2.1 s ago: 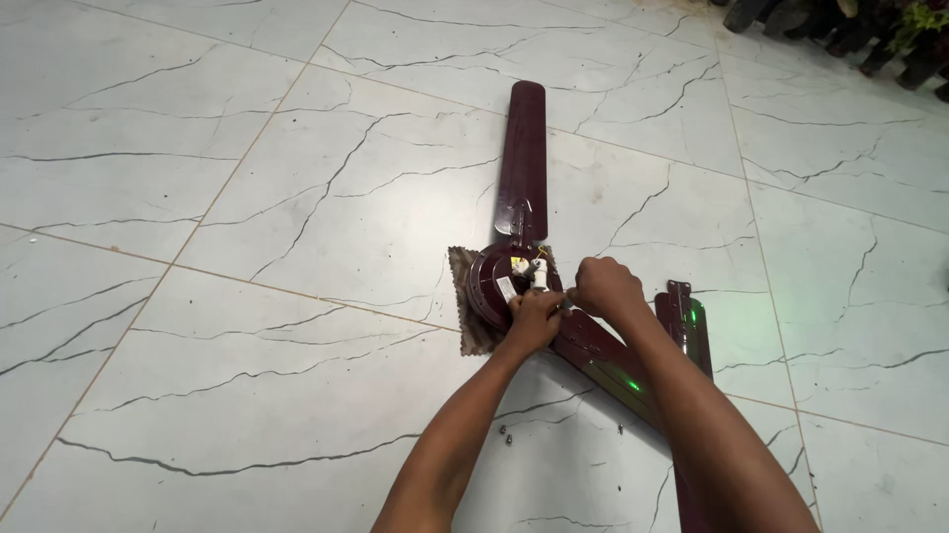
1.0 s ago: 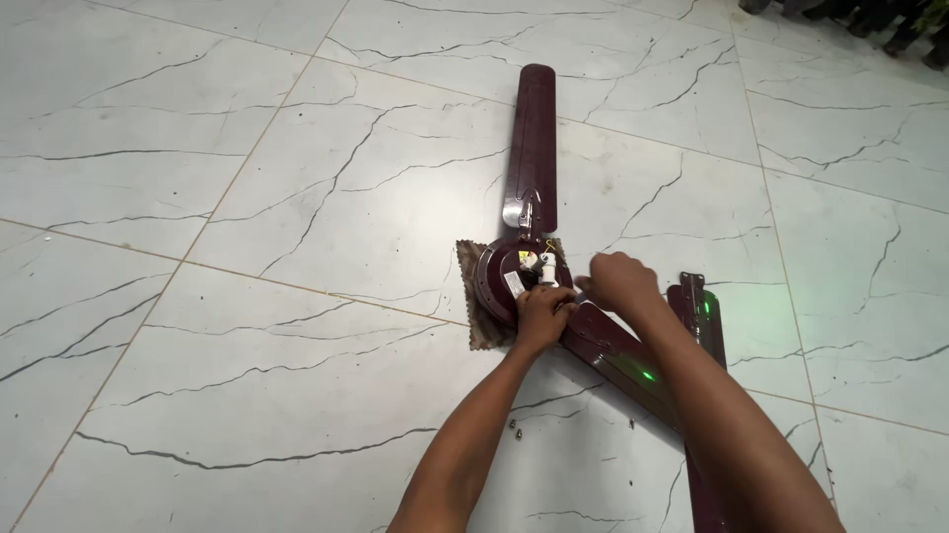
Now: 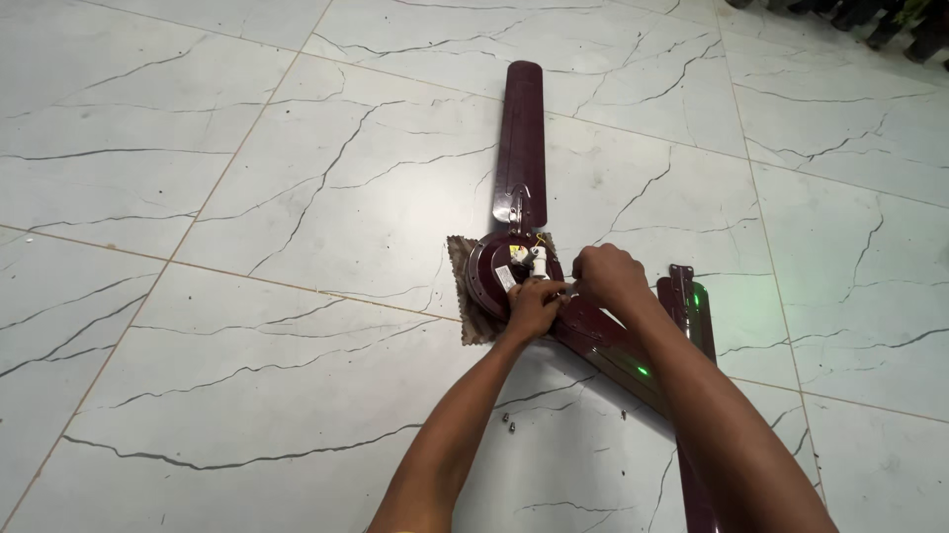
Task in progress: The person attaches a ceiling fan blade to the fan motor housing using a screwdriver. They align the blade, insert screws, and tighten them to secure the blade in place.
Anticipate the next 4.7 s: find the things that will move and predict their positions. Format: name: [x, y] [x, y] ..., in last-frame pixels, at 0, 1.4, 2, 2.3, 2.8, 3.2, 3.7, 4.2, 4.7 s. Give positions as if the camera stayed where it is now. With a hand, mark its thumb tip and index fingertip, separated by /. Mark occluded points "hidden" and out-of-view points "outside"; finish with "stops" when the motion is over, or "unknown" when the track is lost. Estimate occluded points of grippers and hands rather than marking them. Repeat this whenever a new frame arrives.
grey screwdriver with red cap: [572, 286] [571, 289] [573, 287] [571, 285] [571, 286] [571, 287] [569, 279] [556, 263] [550, 257]
left hand: [568, 299]/[569, 290] [566, 302]/[567, 292] [565, 301]/[565, 292] [563, 299]/[563, 289] [563, 299]/[563, 290] [559, 300]/[562, 295] [559, 296]/[562, 288] [552, 285]/[550, 283] [550, 280]/[552, 285]
right hand: [577, 289]/[580, 279] [571, 298]/[582, 283] [569, 283]/[585, 282] [570, 289]/[576, 279] [568, 296]/[578, 278] [576, 288]/[581, 277] [569, 281]/[566, 255] [557, 301]/[565, 293] [549, 308]/[558, 304]

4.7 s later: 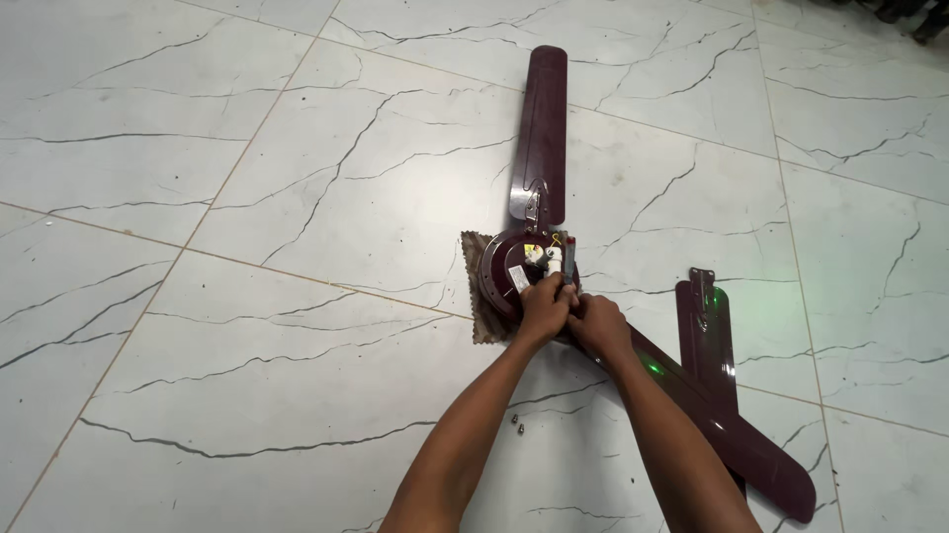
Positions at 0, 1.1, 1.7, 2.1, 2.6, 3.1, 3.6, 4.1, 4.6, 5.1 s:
grey screwdriver with red cap: [569, 262] [587, 280] [580, 313] [553, 342] [543, 361] [548, 360] [586, 301] [602, 281] [600, 288] [602, 290]
left hand: [569, 286]/[570, 291] [572, 301]/[571, 299] [563, 334]/[562, 332] [538, 367]/[538, 364] [524, 385]/[521, 386] [532, 375]/[528, 370] [565, 321]/[563, 314] [589, 298]/[597, 279] [585, 316]/[583, 292] [575, 320]/[580, 293]
right hand: [567, 315]/[575, 310] [570, 311]/[579, 314] [559, 341]/[567, 340] [530, 388]/[535, 381] [516, 412]/[531, 417] [523, 395]/[535, 397] [565, 329]/[575, 333] [599, 274]/[603, 275] [602, 278]/[605, 279] [614, 278]/[611, 283]

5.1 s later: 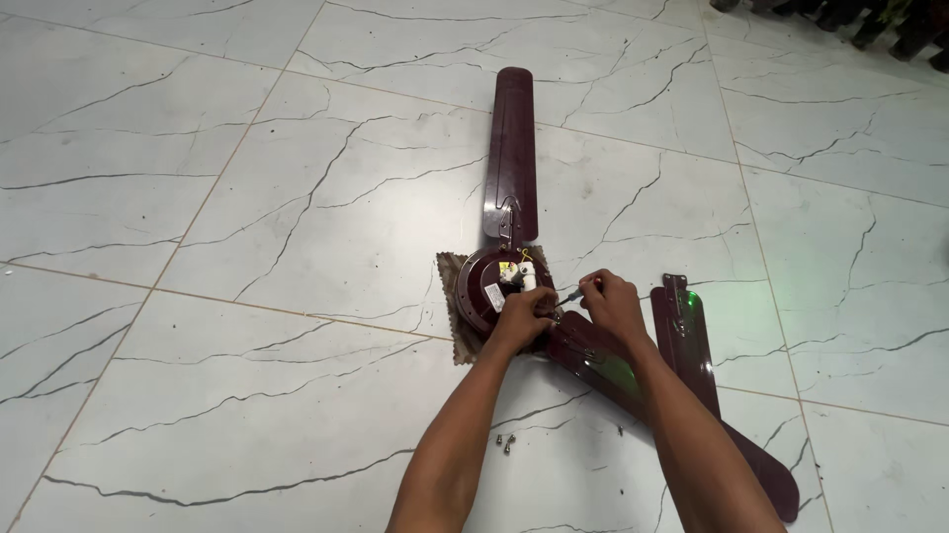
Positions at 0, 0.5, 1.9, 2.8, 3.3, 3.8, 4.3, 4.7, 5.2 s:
grey screwdriver with red cap: [575, 295] [572, 297] [570, 296] [570, 292] [570, 293] [569, 297] [561, 305] stops
right hand: [586, 282]/[584, 287] [578, 285]/[578, 287] [576, 283]/[577, 288] [572, 278]/[576, 286] [573, 280]/[578, 291] [571, 287]/[584, 298] [562, 307]/[569, 304] stops

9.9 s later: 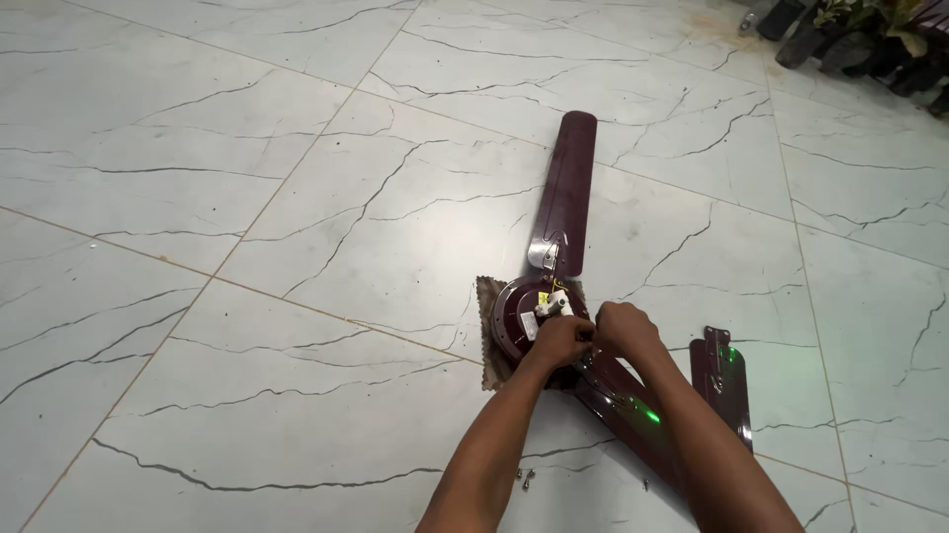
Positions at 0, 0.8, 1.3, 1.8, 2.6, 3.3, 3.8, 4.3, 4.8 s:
right hand: [597, 347]/[605, 334] [602, 340]/[609, 328] [609, 342]/[617, 345] [609, 331]/[620, 343] [602, 341]/[617, 330] [599, 338]/[610, 333] [595, 348]/[598, 334] [599, 345]/[611, 337] [593, 338]/[612, 336]

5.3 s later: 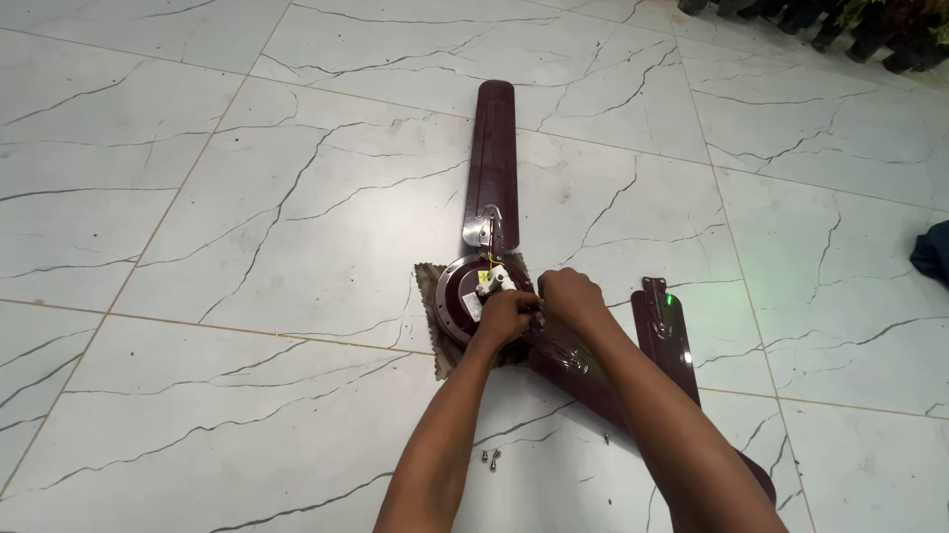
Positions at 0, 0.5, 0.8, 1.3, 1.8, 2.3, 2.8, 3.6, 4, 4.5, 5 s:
grey screwdriver with red cap: [540, 301] [539, 302] [543, 301] [539, 301] [544, 299] [537, 292] [538, 294] [536, 293] [539, 279] [543, 276] [551, 278]
right hand: [543, 315]/[546, 297] [544, 311]/[548, 301] [543, 307]/[556, 294] [550, 312]/[547, 299] [544, 304]/[559, 298] [544, 310]/[536, 295] [540, 306]/[542, 297] [540, 312]/[541, 298] [565, 291]/[575, 266] [535, 317]/[537, 306] [537, 314]/[544, 312]

